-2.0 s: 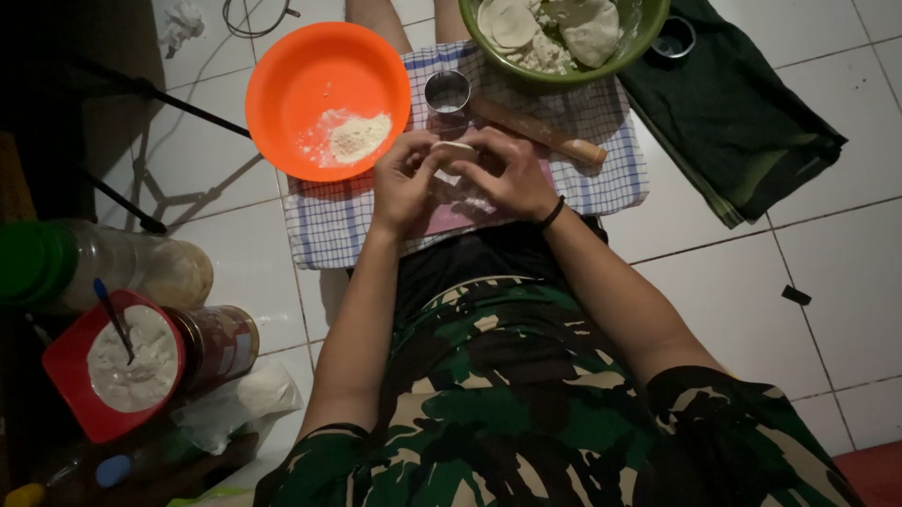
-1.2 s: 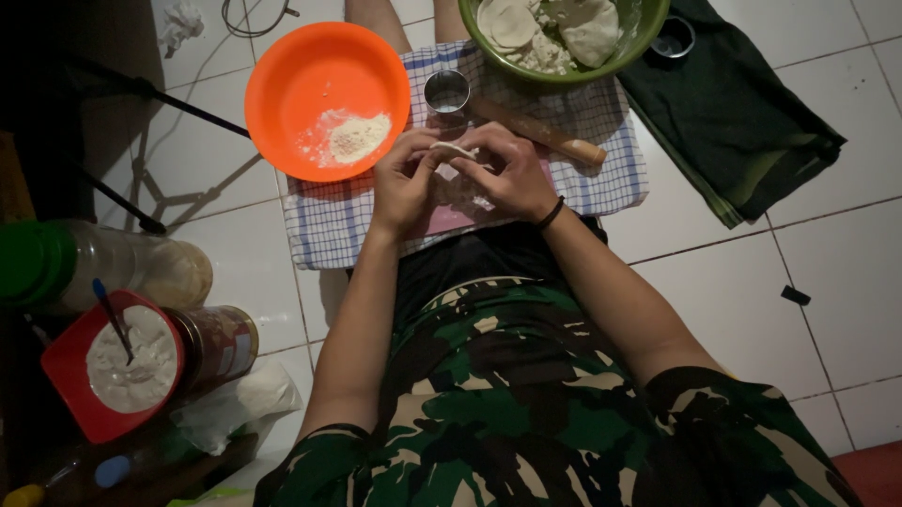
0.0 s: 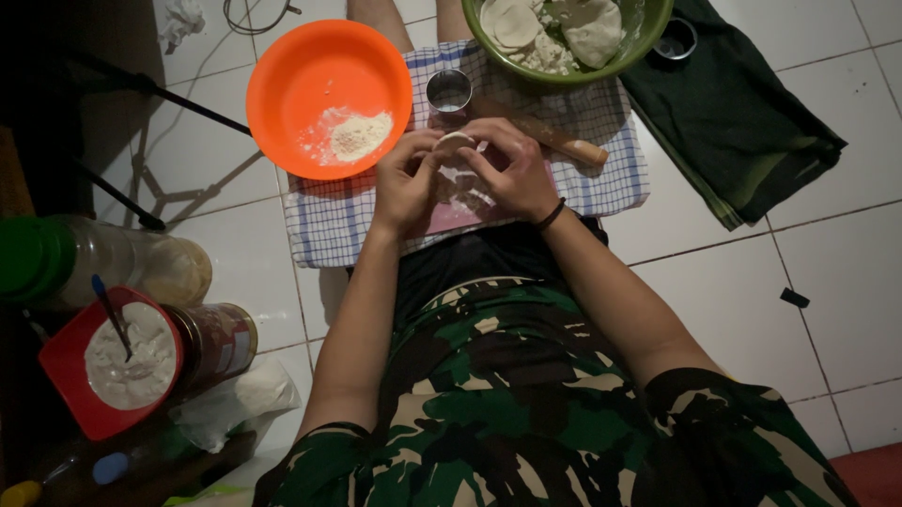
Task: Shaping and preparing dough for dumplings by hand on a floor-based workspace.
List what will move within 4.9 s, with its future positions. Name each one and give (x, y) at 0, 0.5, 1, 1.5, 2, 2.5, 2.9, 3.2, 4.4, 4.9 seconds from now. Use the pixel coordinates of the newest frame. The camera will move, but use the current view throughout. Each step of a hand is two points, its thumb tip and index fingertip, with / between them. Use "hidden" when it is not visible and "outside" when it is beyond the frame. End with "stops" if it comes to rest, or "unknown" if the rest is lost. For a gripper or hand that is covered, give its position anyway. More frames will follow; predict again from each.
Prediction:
right hand: (458, 150)/(460, 137) (467, 150)/(466, 142) (457, 163)/(455, 142) (465, 153)/(462, 149) (467, 148)/(466, 141) (460, 151)/(459, 138) (467, 146)/(468, 138) (465, 149)/(465, 141) (465, 149)/(465, 133) (464, 159)/(463, 155)

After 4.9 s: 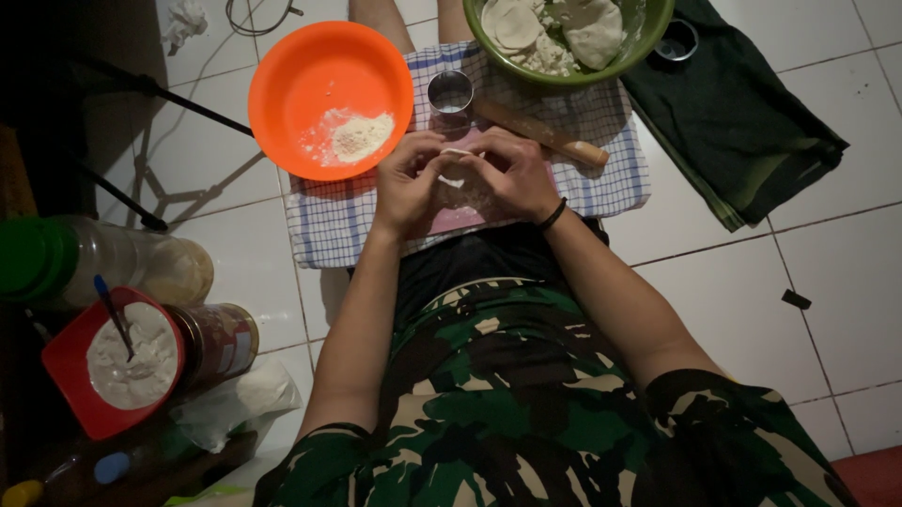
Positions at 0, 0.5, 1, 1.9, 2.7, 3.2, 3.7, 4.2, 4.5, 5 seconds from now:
right hand: (464, 160)/(463, 155) (465, 151)/(463, 148) (467, 150)/(472, 105) (458, 163)/(457, 136) (464, 152)/(466, 145) (461, 163)/(457, 141) (463, 153)/(460, 148) (467, 150)/(463, 143) (461, 163)/(460, 152) (469, 151)/(469, 149)

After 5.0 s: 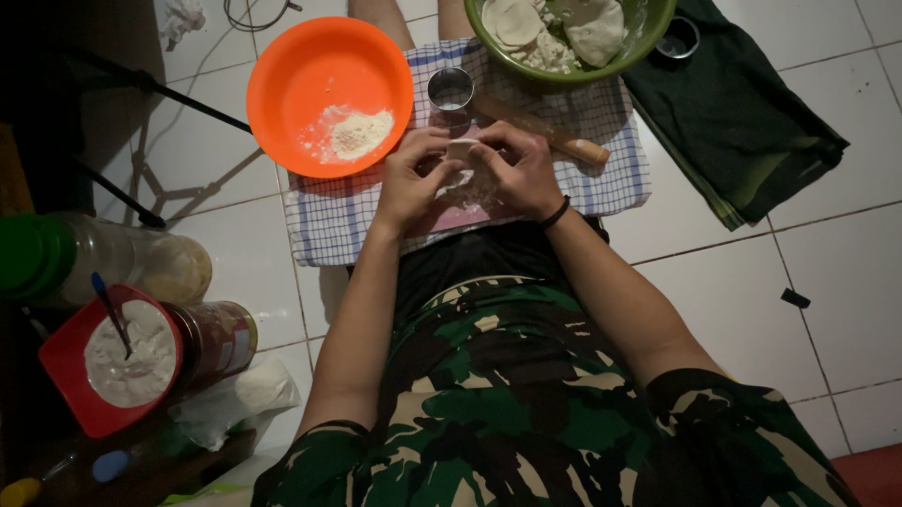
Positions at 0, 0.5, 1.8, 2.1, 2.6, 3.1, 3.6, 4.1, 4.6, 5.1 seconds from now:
left hand: (465, 161)/(456, 142) (450, 153)/(448, 149) (449, 150)/(449, 141) (453, 154)/(451, 134) (448, 149)/(448, 144) (463, 162)/(456, 141) (442, 143)/(442, 138) (456, 156)/(453, 137) (448, 148)/(448, 141) (459, 158)/(454, 137)
right hand: (470, 148)/(470, 146) (459, 160)/(461, 145) (459, 164)/(458, 138) (471, 153)/(469, 149) (460, 164)/(454, 141) (470, 151)/(468, 150) (458, 158)/(457, 146) (470, 153)/(467, 149) (460, 160)/(455, 137) (469, 151)/(464, 146)

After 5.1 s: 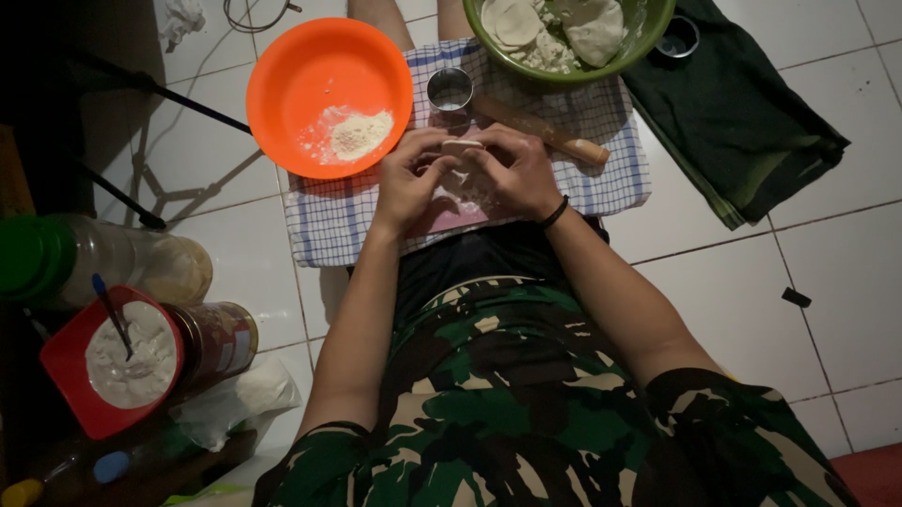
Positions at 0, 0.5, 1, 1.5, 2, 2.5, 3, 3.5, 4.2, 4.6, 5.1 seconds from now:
right hand: (468, 151)/(463, 146) (460, 160)/(455, 133) (464, 153)/(461, 150) (461, 156)/(459, 138) (468, 152)/(460, 143) (465, 155)/(461, 133) (473, 151)/(467, 146) (454, 169)/(457, 143) (468, 147)/(463, 141) (458, 159)/(455, 139) (467, 144)/(464, 139)

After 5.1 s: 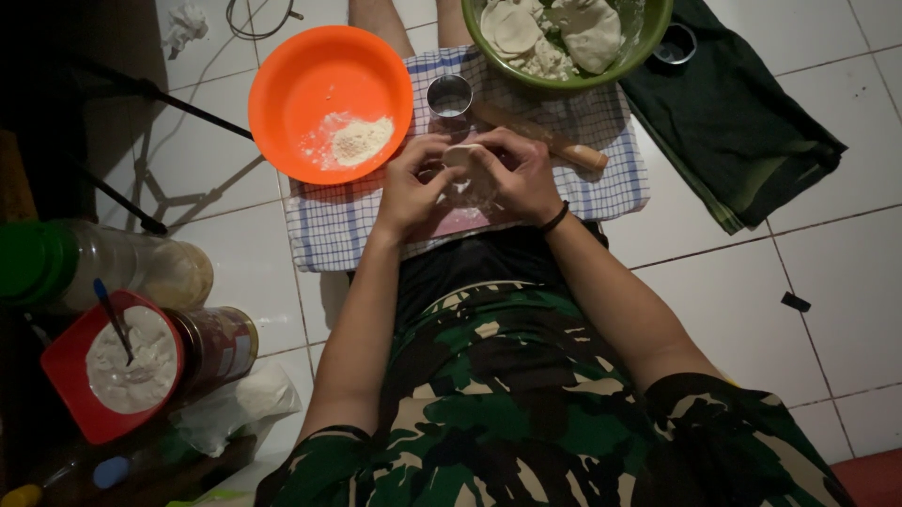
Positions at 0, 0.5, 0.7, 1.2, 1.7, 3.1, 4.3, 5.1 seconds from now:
left hand: (461, 169)/(452, 149) (447, 158)/(446, 147) (451, 159)/(448, 138) (447, 157)/(446, 147) (453, 160)/(448, 148) (463, 169)/(456, 151) (468, 176)/(460, 153) (459, 166)/(453, 143)

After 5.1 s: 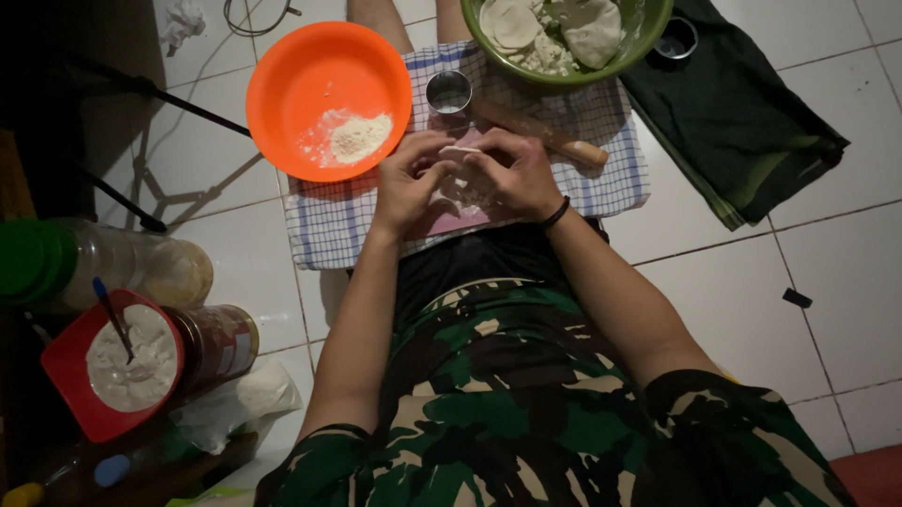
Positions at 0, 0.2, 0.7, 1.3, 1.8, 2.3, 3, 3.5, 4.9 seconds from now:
right hand: (467, 159)/(466, 155) (468, 150)/(465, 147) (457, 162)/(460, 143) (465, 146)/(464, 125) (465, 153)/(467, 149) (461, 158)/(464, 150) (465, 153)/(470, 138) (460, 160)/(461, 136) (467, 154)/(468, 151)

